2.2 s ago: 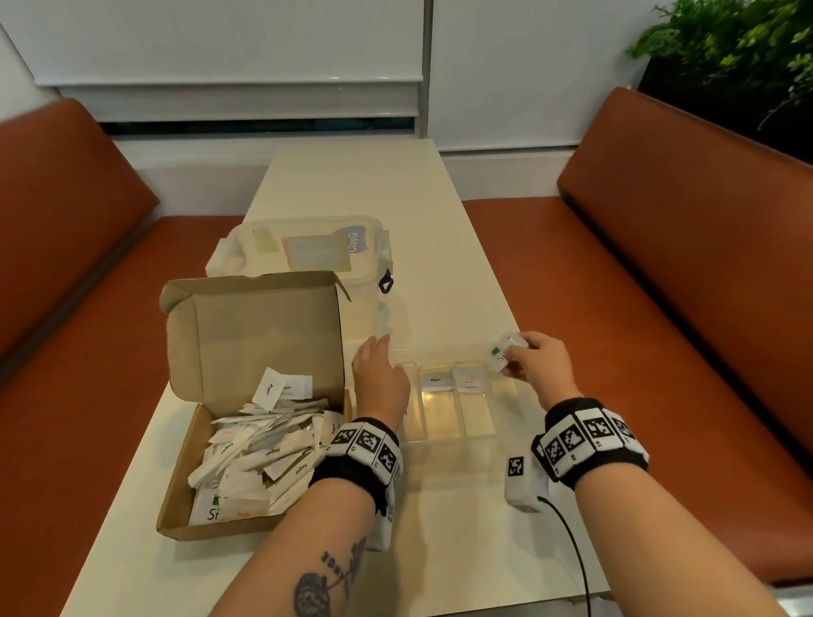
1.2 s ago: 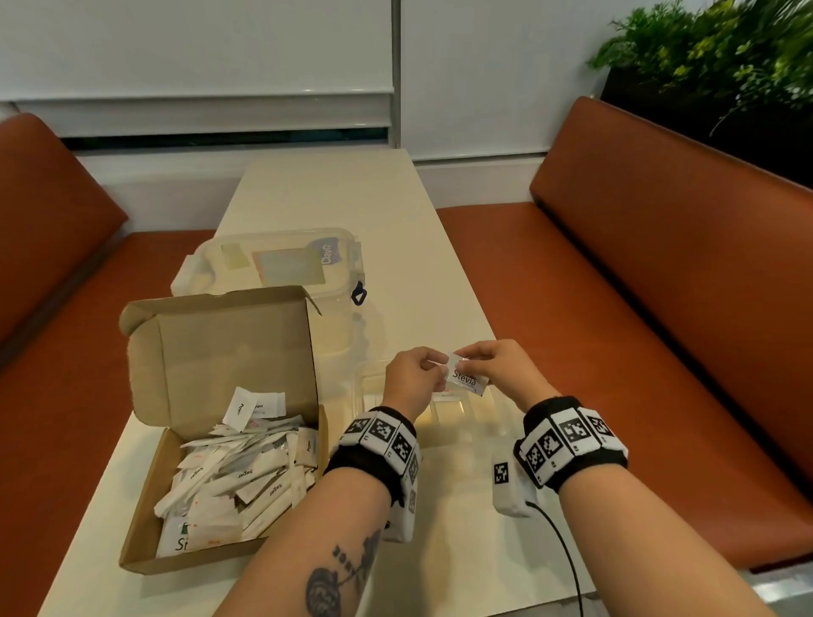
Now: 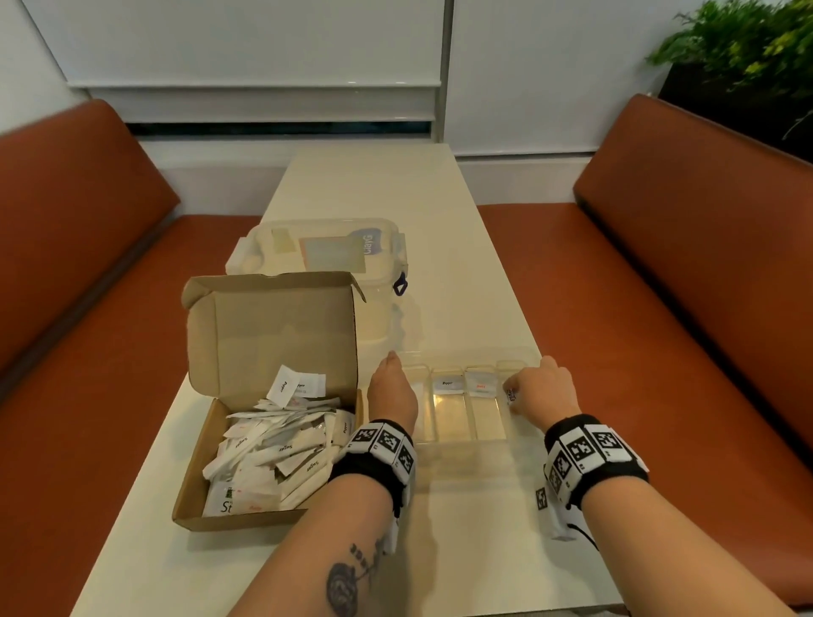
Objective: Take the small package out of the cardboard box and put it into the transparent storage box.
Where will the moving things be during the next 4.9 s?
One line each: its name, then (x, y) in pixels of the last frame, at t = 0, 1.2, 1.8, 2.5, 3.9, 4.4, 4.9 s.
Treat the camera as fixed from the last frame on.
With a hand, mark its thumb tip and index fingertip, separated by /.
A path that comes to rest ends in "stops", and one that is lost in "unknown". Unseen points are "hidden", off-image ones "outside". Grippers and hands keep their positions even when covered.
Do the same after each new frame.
bunch of white sachets: (295, 388) (295, 388) (300, 413) (292, 376) (294, 367) (291, 354) (288, 375)
white stick sachet: hidden hidden hidden hidden (307, 349) (316, 325) (312, 345)
left hand: (388, 382)/(387, 345) (279, 445)/(265, 428) (275, 423)/(288, 408) (283, 395)/(285, 389) (296, 384)/(306, 373) (280, 372)/(286, 363) (295, 370)/(294, 355)
right hand: (511, 393)/(502, 383) (309, 427)/(301, 424) (319, 413)/(310, 417) (297, 375)/(299, 359) (273, 372)/(291, 359) (291, 345)/(295, 348) (299, 376)/(299, 365)

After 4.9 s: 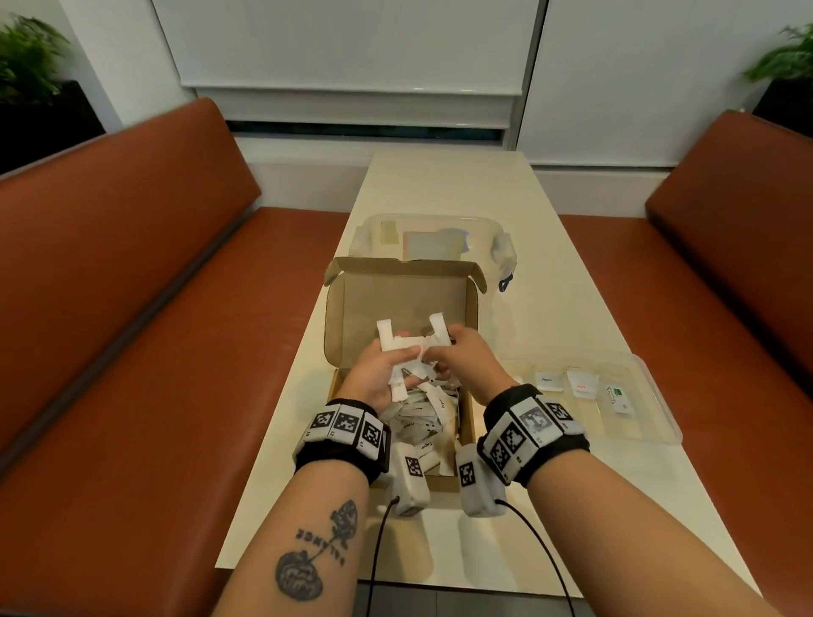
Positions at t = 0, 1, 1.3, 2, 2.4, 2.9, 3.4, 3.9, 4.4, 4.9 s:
bunch of white sachets: (406, 355) (449, 357) (504, 351) (548, 362) (541, 363) (508, 352) (511, 351) (515, 350) (535, 355) (521, 340)
white stick sachet: (440, 328) (507, 339) (578, 343) (604, 344) (590, 354) (568, 365) (560, 355) (578, 336) (578, 322) (593, 342)
left hand: (419, 349)/(414, 337) (458, 359)/(451, 342) (518, 356)/(511, 338) (563, 375)/(562, 364) (552, 373)/(551, 359) (521, 352)/(518, 344) (524, 354)/(526, 343) (530, 350)/(527, 341) (551, 361)/(548, 355) (537, 342)/(535, 333)
right hand: (426, 355)/(426, 345) (485, 358)/(483, 356) (546, 353)/(547, 352) (571, 358)/(573, 345) (569, 373)/(567, 370) (556, 372)/(564, 361) (556, 379)/(559, 364) (569, 337)/(558, 347) (567, 328)/(571, 331) (561, 352)/(565, 345)

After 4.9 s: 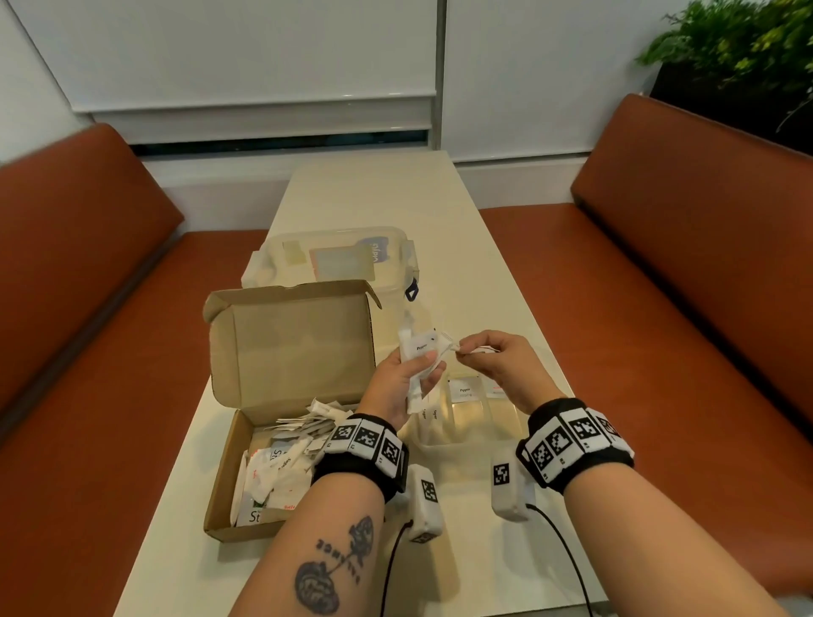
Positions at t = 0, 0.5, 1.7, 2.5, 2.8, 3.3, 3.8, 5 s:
bunch of white sachets: (423, 352) (437, 358) (426, 359) (413, 354) (413, 354) (421, 354) (446, 359) (417, 363)
white stick sachet: (479, 350) (470, 380) (470, 372) (447, 407) (438, 421) stops
left hand: (436, 353)/(435, 343) (446, 360)/(447, 353) (435, 367)/(436, 358) (421, 358)/(422, 350) (422, 359)/(422, 348) (427, 359)/(430, 345) (450, 366)/(453, 353) (426, 368)/(427, 357)
right hand: (461, 359)/(462, 353) (464, 357)/(462, 357) (456, 364)/(468, 360) (443, 392)/(436, 392) (440, 398)/(440, 393) (447, 359)/(454, 365) (470, 366)/(480, 351) (460, 389)/(469, 375)

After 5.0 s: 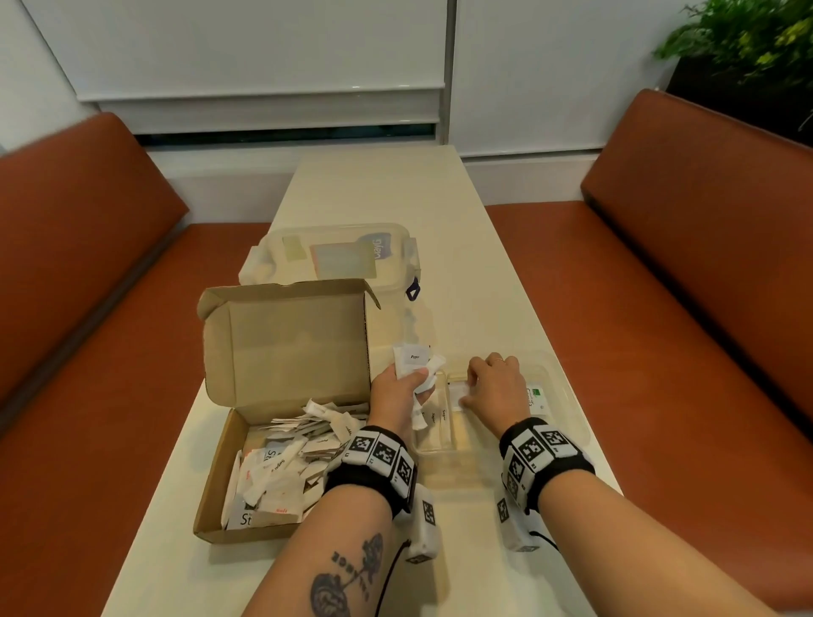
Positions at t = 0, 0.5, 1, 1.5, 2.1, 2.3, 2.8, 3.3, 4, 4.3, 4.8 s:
bunch of white sachets: (417, 365) (424, 369) (417, 377) (418, 380) (420, 382) (415, 379) (407, 356) (404, 333) (415, 346) (416, 350) (408, 347)
white pepper sachet: (412, 357) (425, 363) (466, 364) (461, 398) stops
white stick sachet: hidden hidden hidden hidden hidden (428, 377) (453, 336) (453, 352) (451, 342) (455, 350) (448, 365)
left hand: (425, 370)/(427, 360) (435, 379)/(438, 362) (425, 379)/(427, 363) (427, 379)/(428, 363) (427, 373)/(434, 364) (421, 364)/(427, 361) (410, 340)/(423, 351) (434, 333)/(430, 332) (451, 353)/(445, 350) (448, 355)/(447, 358) (442, 360)/(436, 362)
right hand: (461, 392)/(470, 379) (438, 349)/(437, 343) (473, 356)/(472, 359) (465, 387)/(459, 385) (443, 354)/(445, 365) (442, 358)/(445, 357) (483, 314)/(478, 315) (471, 345)/(468, 345) (446, 333)/(440, 336) (449, 335)/(449, 325) (439, 358)/(440, 360)

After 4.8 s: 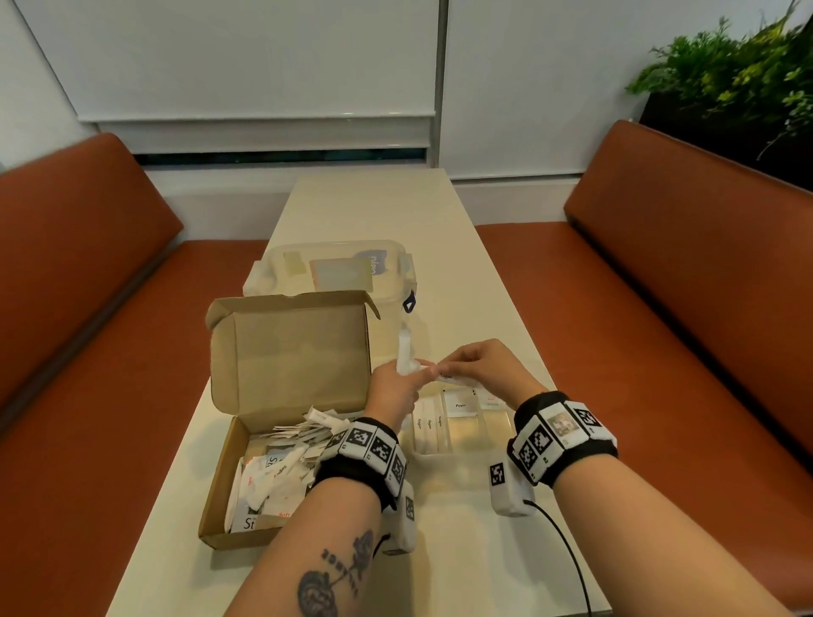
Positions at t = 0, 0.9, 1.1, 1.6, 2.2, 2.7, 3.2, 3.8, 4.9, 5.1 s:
bunch of white sachets: (406, 355) (390, 369) (391, 369) (409, 387) (423, 368) (437, 357) (414, 369) (415, 371) (406, 369) (403, 369)
white stick sachet: (445, 371) (419, 431) (433, 426) stops
white sachet with red print: hidden hidden hidden (415, 392) (460, 375) (469, 379) (496, 394) hidden (495, 399) (495, 399)
left hand: (438, 367)/(432, 369) (403, 366)/(413, 377) (404, 367)/(414, 376) (402, 361)/(424, 373) (450, 371)/(445, 374) (456, 369)/(458, 367) (429, 366)/(435, 376) (430, 368)/(435, 378) (434, 366)/(427, 367) (432, 365)/(421, 359)
right hand: (436, 364)/(437, 366) (427, 415)/(424, 418) (417, 427)/(421, 411) (437, 362)/(435, 375) (469, 374)/(469, 370) (473, 369)/(470, 370) (489, 391)/(491, 393) (501, 394)/(500, 392) (465, 371)/(458, 370) (467, 365)/(469, 357)

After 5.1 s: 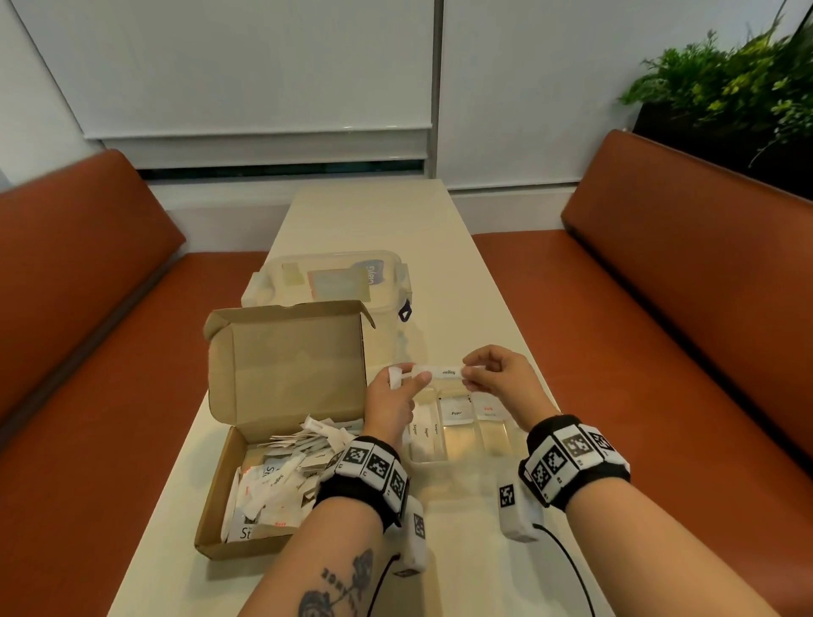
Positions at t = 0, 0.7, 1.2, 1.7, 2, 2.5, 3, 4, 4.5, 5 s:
bunch of white sachets: (398, 378) (398, 382) (389, 390) (392, 394) (392, 393) hidden hidden hidden hidden hidden
white stick sachet: (438, 373) (444, 367) (431, 398) (415, 429) (426, 429) (426, 429) (426, 429) (426, 429) hidden hidden
white stick sachet: hidden hidden hidden hidden hidden (415, 376) (442, 365) (447, 422) (420, 437) (423, 439)
left hand: (426, 373)/(416, 368) (424, 383)/(421, 384) (397, 395)/(400, 380) (396, 408)/(399, 383) (402, 398)/(405, 390) (385, 345)/(409, 342) (426, 369)/(423, 360) (396, 396)/(396, 377) (393, 400)/(396, 381) (403, 387)/(405, 383)
right hand: (461, 373)/(463, 365) (455, 362)/(458, 362) (422, 407)/(429, 394) (422, 432)/(421, 402) (423, 435)/(424, 404) (426, 385)/(425, 379) (466, 362)/(459, 351) (448, 410)/(447, 404) (418, 422)/(415, 409) (414, 394)/(412, 396)

